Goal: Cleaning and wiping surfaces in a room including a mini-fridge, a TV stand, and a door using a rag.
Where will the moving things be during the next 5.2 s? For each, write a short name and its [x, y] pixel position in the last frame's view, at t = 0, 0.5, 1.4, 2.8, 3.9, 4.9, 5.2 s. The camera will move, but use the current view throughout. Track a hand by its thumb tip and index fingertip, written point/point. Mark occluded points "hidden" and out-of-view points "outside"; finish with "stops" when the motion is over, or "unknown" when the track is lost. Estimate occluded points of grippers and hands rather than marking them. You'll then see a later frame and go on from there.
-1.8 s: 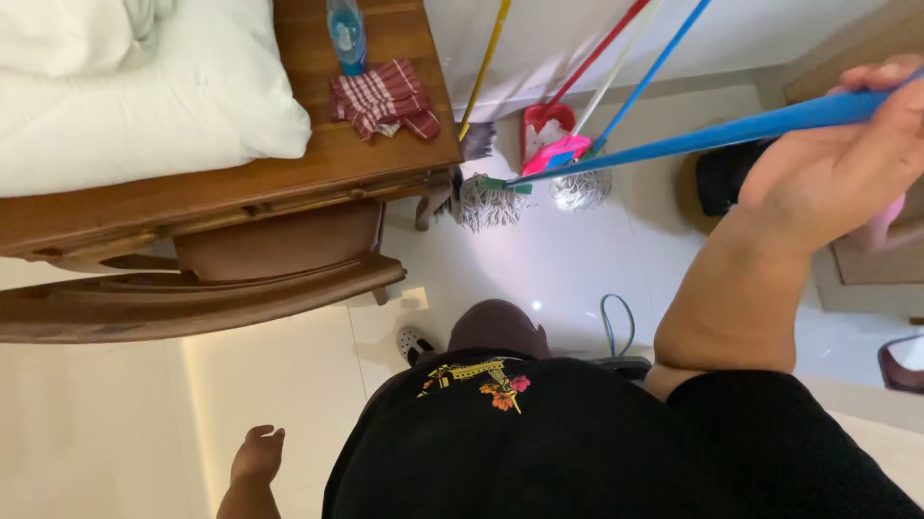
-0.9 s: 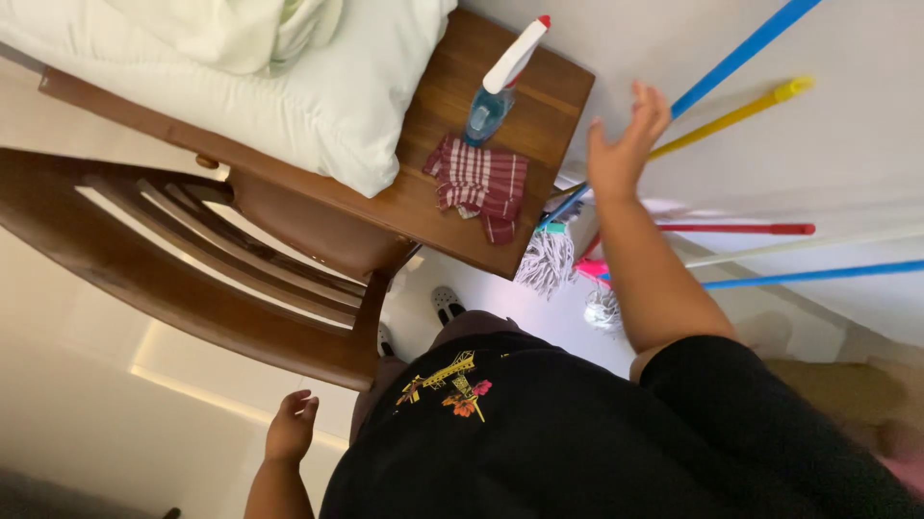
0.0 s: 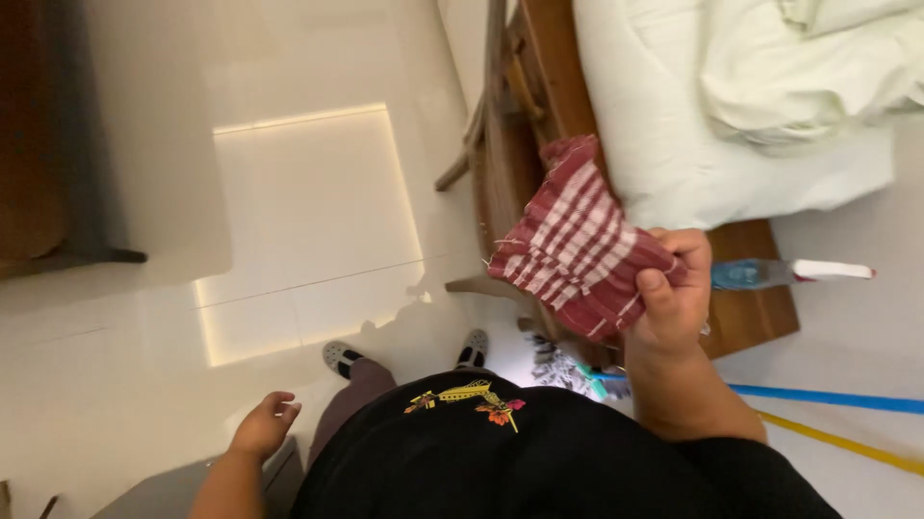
red checkered rag: [580, 245] [195, 297] outside outside outside outside [207, 480]
steel electric kettle: hidden outside outside outside outside outside [340, 446]
left hand: [297, 405]/[289, 398] [190, 397]/[189, 389] outside outside outside outside [210, 500]/[240, 488]
right hand: [651, 275]/[664, 251] [201, 288]/[189, 272] outside outside outside outside [179, 514]/outside

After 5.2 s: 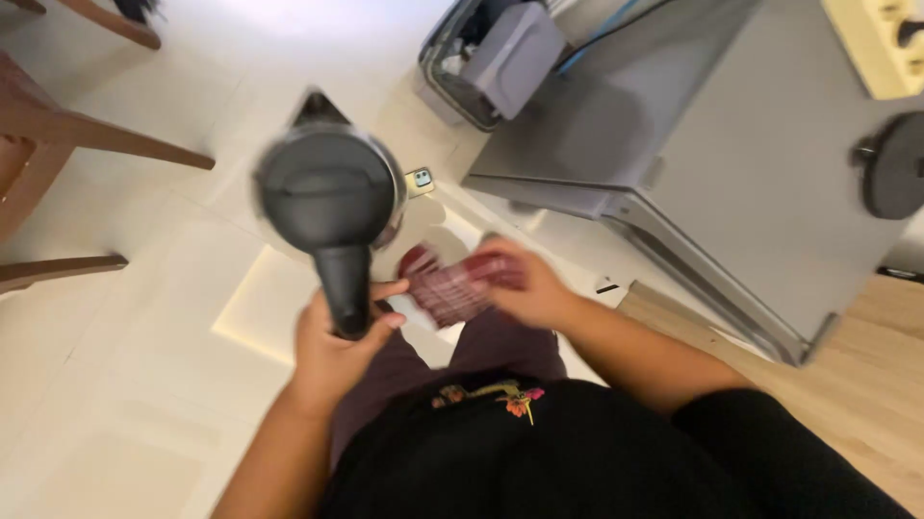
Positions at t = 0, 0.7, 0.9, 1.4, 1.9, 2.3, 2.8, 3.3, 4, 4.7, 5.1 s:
red checkered rag: [456, 284] [393, 301] [403, 351] [386, 236] [387, 346] [382, 316] [418, 294] [432, 297] [718, 305] [635, 180] [781, 266]
steel electric kettle: [332, 195] [339, 253] [350, 290] [358, 174] [364, 278] [352, 239] [395, 198] [442, 183] [469, 172] [380, 168] [533, 180]
black smartphone: [416, 183] [416, 183] [456, 139] [471, 125] [584, 191] [732, 113] [722, 87] [754, 100] stops
left hand: [400, 311]/[378, 289] [360, 314]/[354, 308] [330, 323]/[329, 313] [367, 239]/[362, 227] [368, 324]/[372, 314] [350, 311]/[345, 297] [382, 283]/[380, 264] [394, 281]/[401, 265] [429, 269]/[424, 255] [334, 257]/[323, 248] unknown
right hand: [481, 292]/[474, 260] [435, 171]/[440, 189] [450, 125]/[468, 159] [488, 132]/[459, 127] [618, 217]/[536, 195] [738, 134]/[737, 107] [719, 106]/[725, 89] [657, 193]/[688, 160] [755, 299]/[739, 280] [616, 211]/[638, 176] [739, 271]/[779, 272]

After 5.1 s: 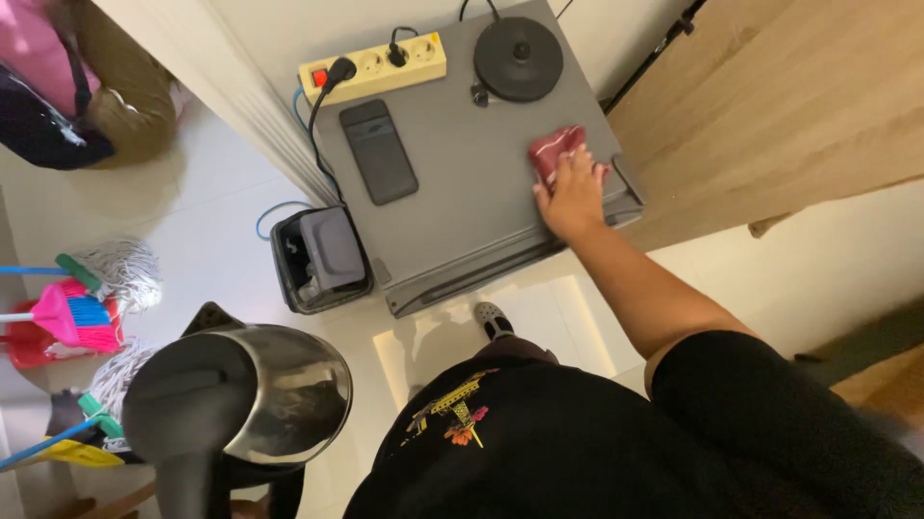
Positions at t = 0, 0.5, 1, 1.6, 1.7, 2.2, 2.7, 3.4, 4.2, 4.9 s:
red checkered rag: [556, 153] [415, 127] [442, 138] [459, 153] [480, 137] [467, 143] [480, 185] [480, 41] [546, 145] [549, 194]
steel electric kettle: [295, 356] [384, 215] [416, 244] [409, 262] [412, 262] [407, 256] [407, 252] [431, 219] [450, 170] [533, 29]
small bunch of keys: [481, 95] [481, 95] [471, 87] [429, 93] stops
round black kettle base: [518, 59] [518, 59] [518, 59] [518, 59] [518, 59] [518, 59] [518, 59] [499, 78] [538, 99] [538, 99]
right hand: [540, 187]/[563, 155] [425, 157]/[416, 123] [455, 170]/[444, 135] [482, 185]/[457, 159] [492, 178]/[475, 146] [477, 180]/[467, 140] [505, 207]/[488, 178] [490, 61]/[486, 45] [577, 168]/[556, 141] [564, 230]/[546, 195]

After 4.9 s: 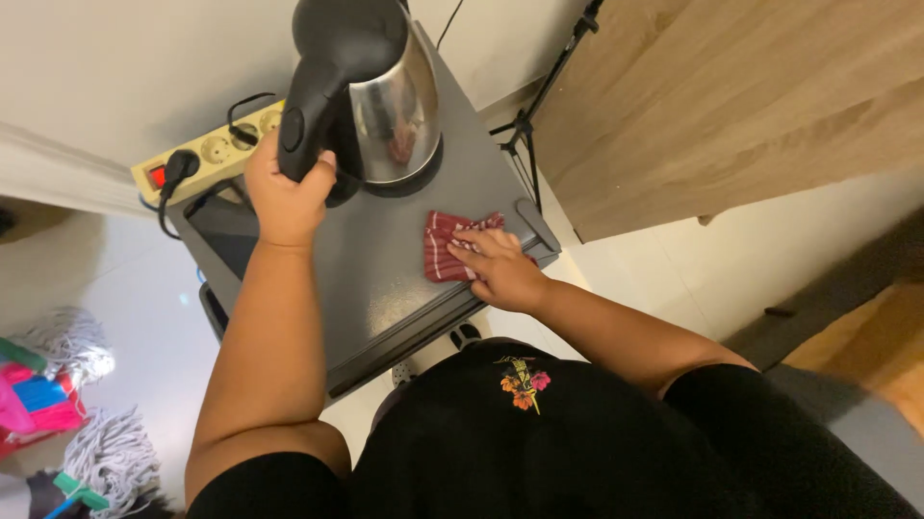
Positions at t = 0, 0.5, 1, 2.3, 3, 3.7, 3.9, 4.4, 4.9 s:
red checkered rag: [453, 245] [450, 244] [449, 244] [376, 289] [290, 363] [483, 230] [374, 306] [460, 232] [460, 109]
steel electric kettle: [375, 89] [364, 96] [378, 95] [388, 118] stops
left hand: [325, 158]/[315, 140] [331, 166]/[324, 156] [343, 161]/[318, 133] [261, 317]/[186, 327] outside outside outside/[257, 499] [343, 431]/[321, 409] [440, 356]/[398, 326]
right hand: [476, 281]/[450, 248] [479, 281]/[448, 249] [480, 280]/[447, 252] [414, 304]/[373, 290] [331, 370]/[285, 366] [478, 264]/[480, 233] [388, 341]/[372, 311] [465, 270]/[462, 232] [463, 138]/[465, 103]

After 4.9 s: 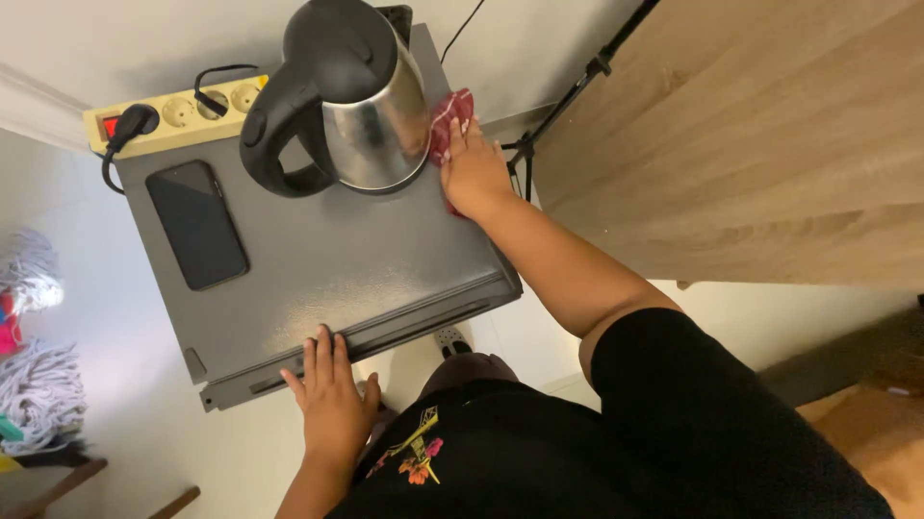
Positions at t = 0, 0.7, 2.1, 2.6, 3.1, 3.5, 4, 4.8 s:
red checkered rag: [450, 127] [451, 155] [419, 356] [488, 415] [539, 387] [641, 388] [479, 410] [534, 484]
left hand: [372, 377]/[335, 337] [354, 386]/[337, 342] unknown
right hand: [447, 157]/[457, 122] [445, 197]/[459, 154] [423, 368]/[431, 370] [489, 429]/[494, 425] [522, 417]/[545, 395] [607, 395]/[656, 380] [471, 415]/[470, 418] [497, 482]/[535, 473]

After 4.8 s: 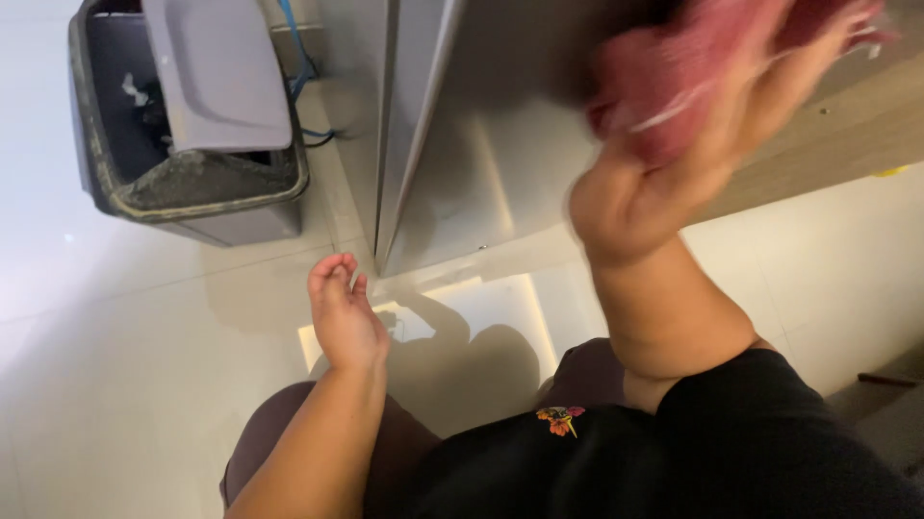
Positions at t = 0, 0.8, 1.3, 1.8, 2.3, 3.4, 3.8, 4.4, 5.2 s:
red checkered rag: [700, 72] [582, 155] [508, 231] [449, 239] [628, 174] [550, 188] [733, 54] [501, 212] [435, 261]
left hand: [338, 270]/[334, 259] [350, 260]/[352, 253] [361, 261]/[365, 253] [367, 264]/[364, 253] [364, 272]/[354, 261] [390, 272]/[364, 255] [369, 281]/[365, 259] [341, 279]/[357, 263] [325, 291]/[343, 272]
right hand: [618, 108]/[706, 29] [537, 185]/[560, 159] [528, 239]/[490, 240] [476, 254]/[459, 245] [600, 197]/[611, 188] [544, 217]/[552, 206] [635, 120]/[734, 32] [503, 234]/[502, 224] [454, 273]/[419, 271]

